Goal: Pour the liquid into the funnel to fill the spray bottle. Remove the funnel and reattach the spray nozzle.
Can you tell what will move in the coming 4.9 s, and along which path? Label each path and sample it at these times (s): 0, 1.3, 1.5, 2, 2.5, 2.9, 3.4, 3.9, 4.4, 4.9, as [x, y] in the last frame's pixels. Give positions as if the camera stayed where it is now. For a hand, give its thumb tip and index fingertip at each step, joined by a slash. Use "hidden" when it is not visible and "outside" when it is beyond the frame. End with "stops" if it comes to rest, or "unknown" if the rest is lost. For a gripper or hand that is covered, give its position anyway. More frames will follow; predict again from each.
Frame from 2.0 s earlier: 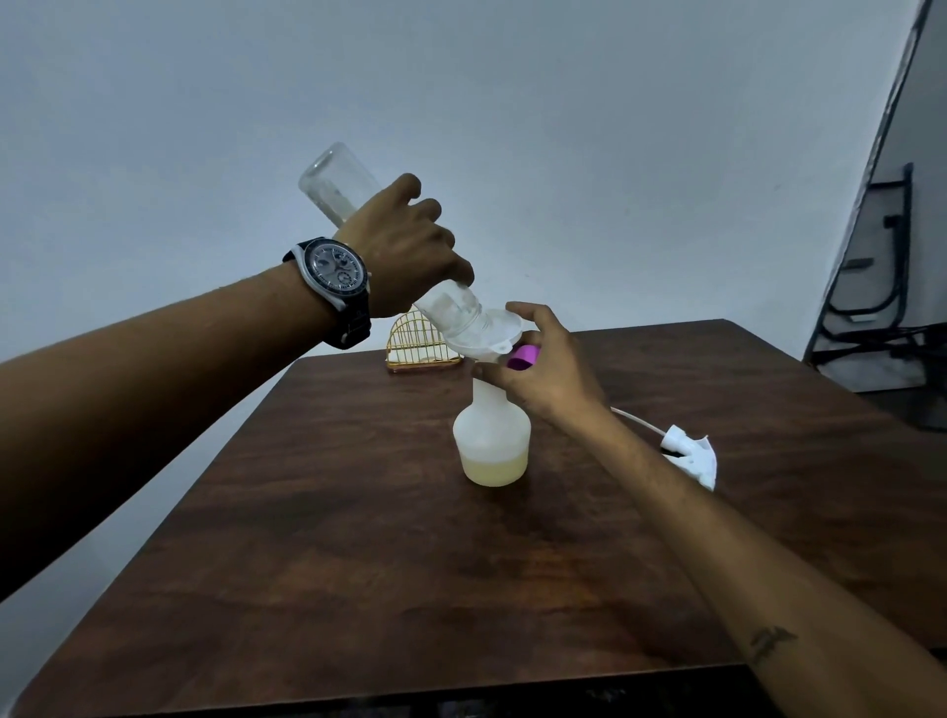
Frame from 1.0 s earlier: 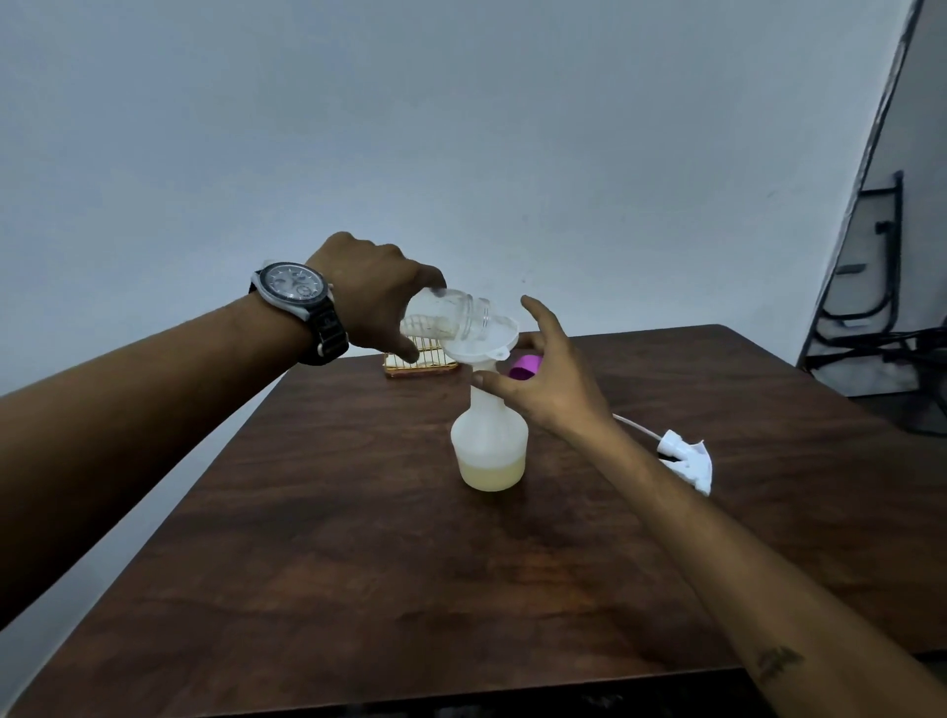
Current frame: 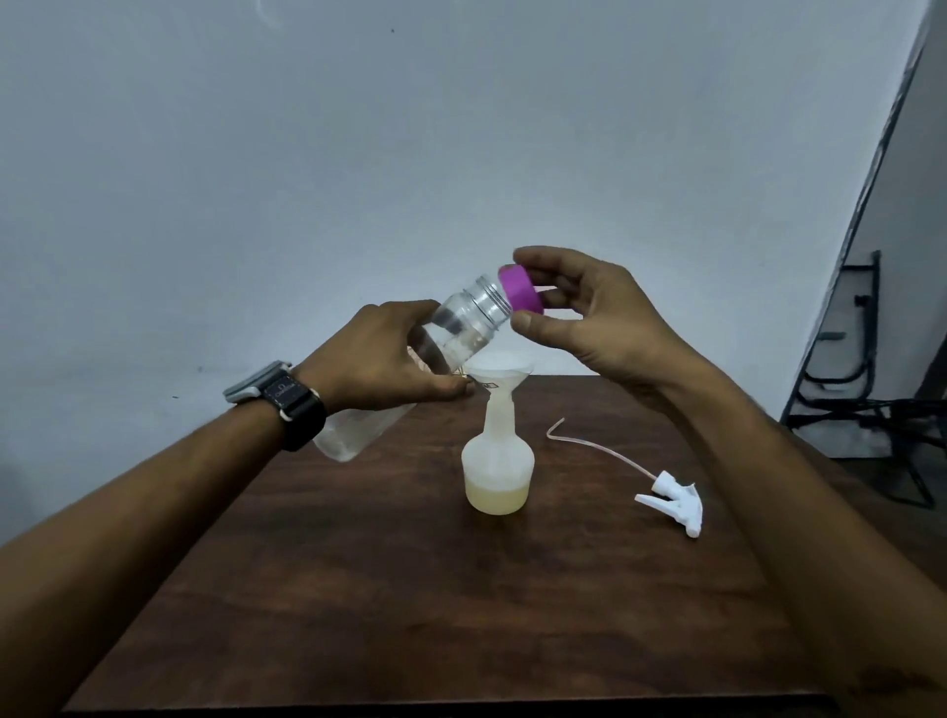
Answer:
clear plastic water bottle: [411, 370] [393, 410] [395, 409] [390, 411] [393, 424] [417, 415] [449, 324] [585, 279] [637, 322] [615, 340]
purple bottle cap: [519, 290] [479, 299] [472, 298] [467, 301] [466, 309] [462, 284] [400, 188] [588, 152] [650, 263] [626, 291]
left hand: [477, 385]/[464, 331] [446, 404]/[455, 379] [447, 403]/[453, 378] [439, 405]/[444, 380] [445, 421]/[451, 400] [476, 392]/[466, 366] [483, 240]/[481, 265] [516, 221]/[504, 228] [434, 410]/[432, 404] [436, 453]/[428, 435]
right hand: [517, 325]/[519, 262] [478, 271]/[457, 255] [480, 211]/[492, 285] [479, 223]/[477, 262] [468, 304]/[440, 275] [471, 274]/[433, 261] [482, 355]/[505, 278] [576, 319]/[589, 285] [624, 340]/[647, 324] [603, 354]/[628, 341]

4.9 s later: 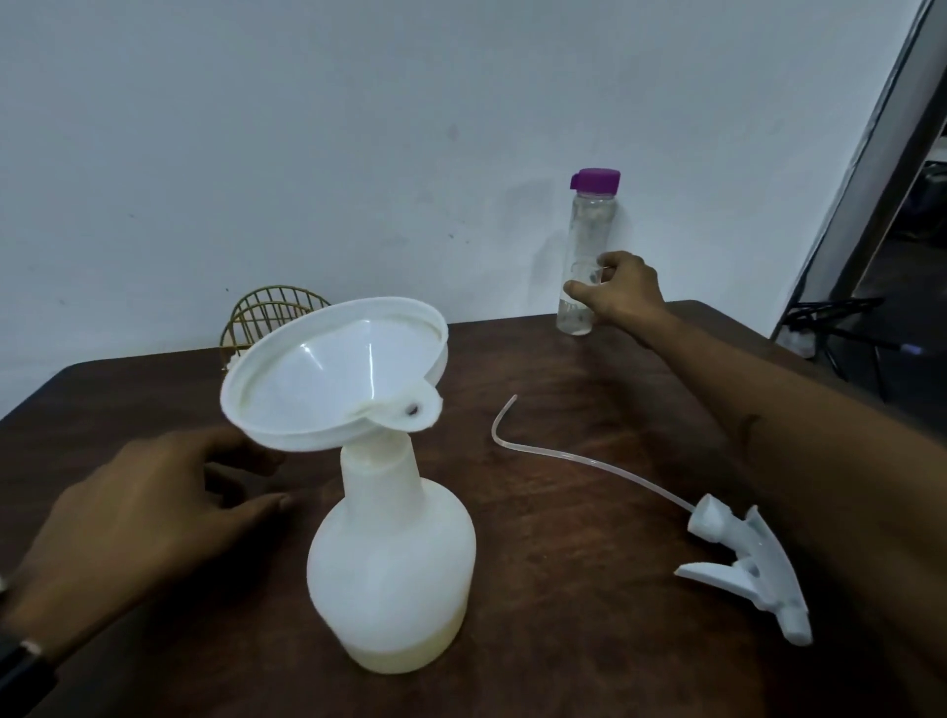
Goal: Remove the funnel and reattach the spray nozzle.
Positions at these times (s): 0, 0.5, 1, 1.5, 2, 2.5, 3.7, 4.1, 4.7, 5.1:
white plastic funnel: [340, 375] [340, 375] [340, 375] [340, 375] [376, 326] [370, 316] [668, 284] [617, 312] [605, 320] [631, 327]
left hand: [291, 508]/[275, 469] [286, 497]/[269, 463] [253, 515]/[251, 453] [292, 593]/[261, 482] [338, 638]/[270, 490] [364, 653]/[286, 502] [242, 514]/[233, 457] [306, 490]/[295, 450] [360, 455]/[328, 461] [334, 452]/[337, 444]
right hand: [565, 285]/[599, 261] [553, 292]/[593, 276] [571, 202]/[560, 192] [180, 492]/[396, 183] [263, 333]/[455, 222] [233, 353]/[417, 242] [641, 328]/[666, 244] [620, 308]/[629, 289] [630, 317]/[621, 306] [624, 367]/[630, 358]

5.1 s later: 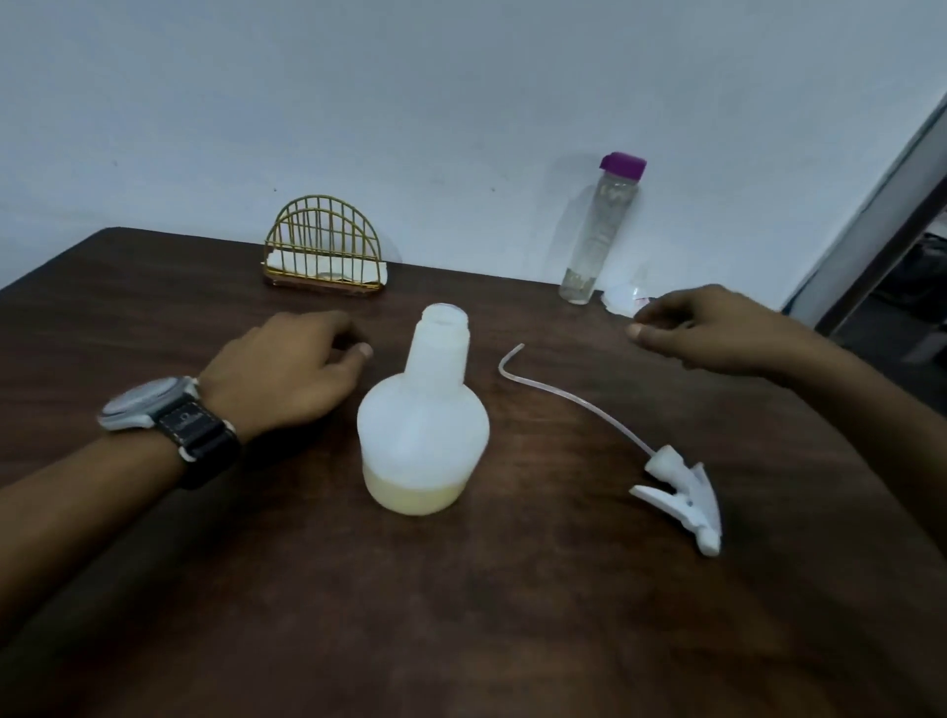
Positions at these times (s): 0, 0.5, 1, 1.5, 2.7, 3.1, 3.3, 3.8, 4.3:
white spray nozzle with tube: [685, 496] [698, 510] [741, 509] outside [652, 89] [446, 152] [425, 254] [399, 261] [414, 265]
left hand: [377, 345]/[373, 343] [385, 452]/[384, 317] [477, 498]/[392, 350] [473, 495]/[387, 350] [458, 507]/[373, 347] [456, 514]/[373, 346] [456, 518]/[375, 351] [457, 516]/[373, 356] [455, 514]/[377, 361]
right hand: [628, 331]/[632, 327] [635, 505]/[672, 485] [689, 488]/[720, 477] outside/[920, 290] [592, 167]/[605, 198] [442, 196]/[461, 177] [444, 294]/[434, 276] [414, 321]/[436, 299] [395, 344]/[424, 345]

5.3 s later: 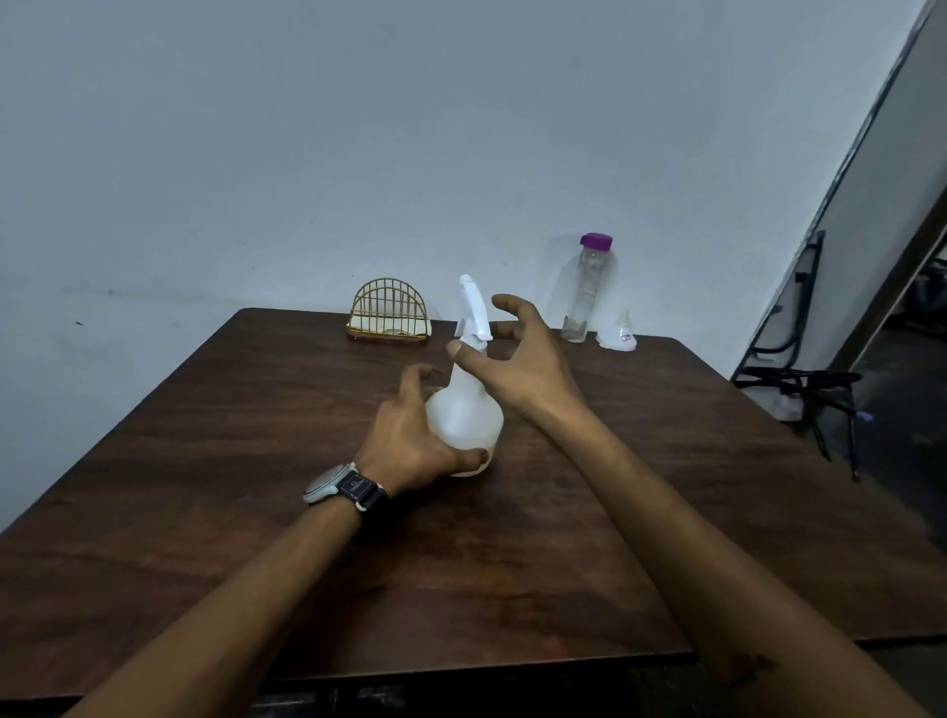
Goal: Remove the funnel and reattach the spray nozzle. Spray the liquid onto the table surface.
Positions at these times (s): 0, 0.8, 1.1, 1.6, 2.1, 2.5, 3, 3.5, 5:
white spray nozzle with tube: [473, 314] [478, 315] [481, 312] [481, 315] [484, 315] [494, 316] [494, 317] [511, 332] [540, 391]
translucent white spray bottle: [465, 416] [464, 416] [464, 414] [466, 416] [466, 412] [484, 418] [486, 419] [499, 443] [635, 498]
left hand: [487, 455]/[437, 371] [490, 458]/[438, 369] [500, 452]/[438, 378] [498, 457]/[443, 364] [512, 430]/[443, 375] [522, 448]/[453, 363] [532, 445]/[459, 378] [540, 474]/[464, 377] [388, 406]/[375, 392]
right hand: [447, 345]/[492, 295] [469, 352]/[502, 291] [472, 353]/[502, 302] [466, 344]/[507, 291] [472, 349]/[505, 310] [492, 355]/[503, 311] [493, 355]/[503, 314] [470, 336]/[475, 357] [532, 422]/[548, 444]

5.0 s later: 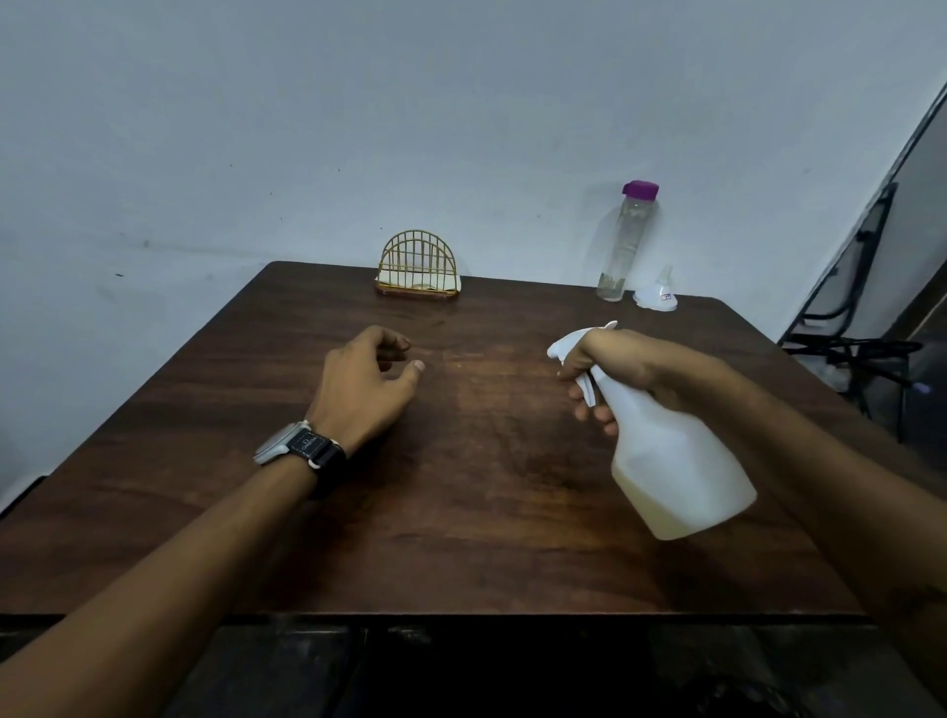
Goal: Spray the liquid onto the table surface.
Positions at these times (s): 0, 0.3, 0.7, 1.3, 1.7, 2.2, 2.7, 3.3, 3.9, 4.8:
white spray nozzle with tube: [577, 346] [591, 361] [688, 358] [650, 382] [601, 377] [579, 361] [620, 362] [675, 305] [614, 217] [544, 199]
translucent white spray bottle: [673, 459] [694, 476] [788, 482] [773, 517] [727, 514] [700, 495] [728, 494] [708, 453] [582, 326] [529, 277]
left hand: [419, 359]/[405, 344] [418, 360]/[403, 344] [445, 364]/[430, 348] [465, 366]/[452, 353] [444, 362]/[429, 346] [411, 358]/[395, 341] [424, 359]/[406, 338] [437, 362]/[421, 340] [444, 339]/[432, 322] [441, 327]/[433, 312]
right hand: [567, 379]/[583, 401] [580, 386]/[589, 421] [668, 381]/[691, 407] [627, 414]/[673, 436] [572, 411]/[603, 440] [545, 389]/[581, 424] [586, 394]/[627, 414] [628, 332]/[643, 333] [579, 224]/[588, 230] [514, 204]/[530, 200]

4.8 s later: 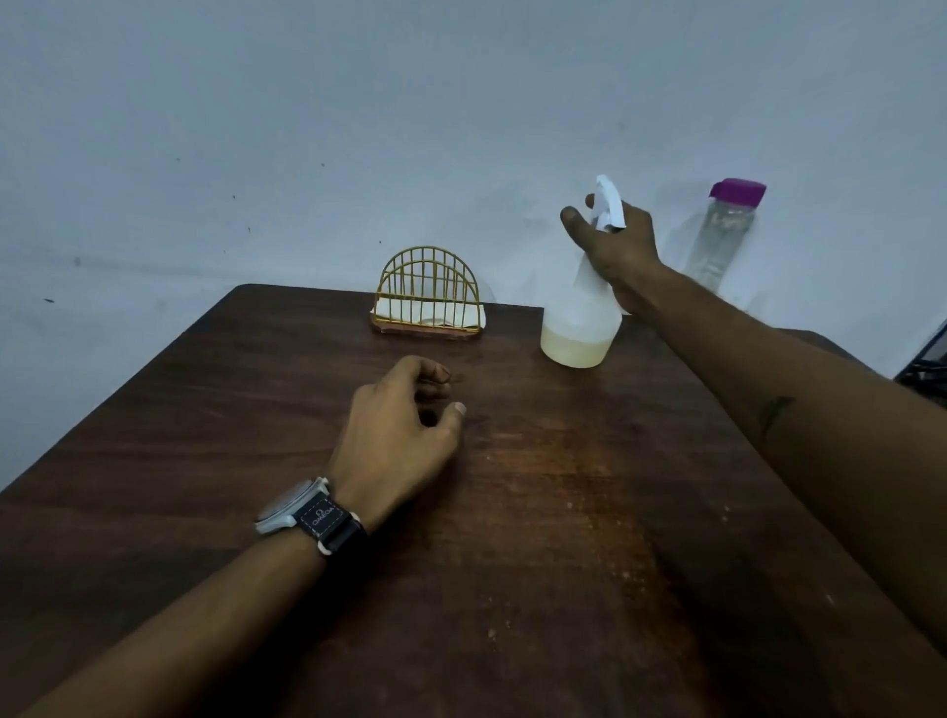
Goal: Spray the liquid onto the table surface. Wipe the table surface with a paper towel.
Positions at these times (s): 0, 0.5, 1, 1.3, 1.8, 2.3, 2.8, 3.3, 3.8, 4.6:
white paper towel: [429, 312] [429, 312] [429, 312] [427, 313] [461, 203] [588, 419] [634, 554] [708, 576] [641, 546] [657, 598]
left hand: [463, 400]/[450, 376] [460, 405]/[441, 376] [453, 420]/[435, 382] [454, 421]/[434, 381] [455, 413]/[433, 377] [646, 346]/[536, 244] [659, 422]/[558, 307] [767, 514]/[619, 320] [577, 409]/[558, 320] [511, 468]/[474, 396]
right hand: [566, 212]/[586, 205] [505, 222]/[499, 211] [477, 308]/[492, 294] [483, 327]/[489, 306] [501, 169]/[489, 159] [576, 249]/[569, 196] [666, 420]/[656, 419] [709, 396]/[677, 414] [772, 398]/[764, 420] [694, 494]/[668, 456]

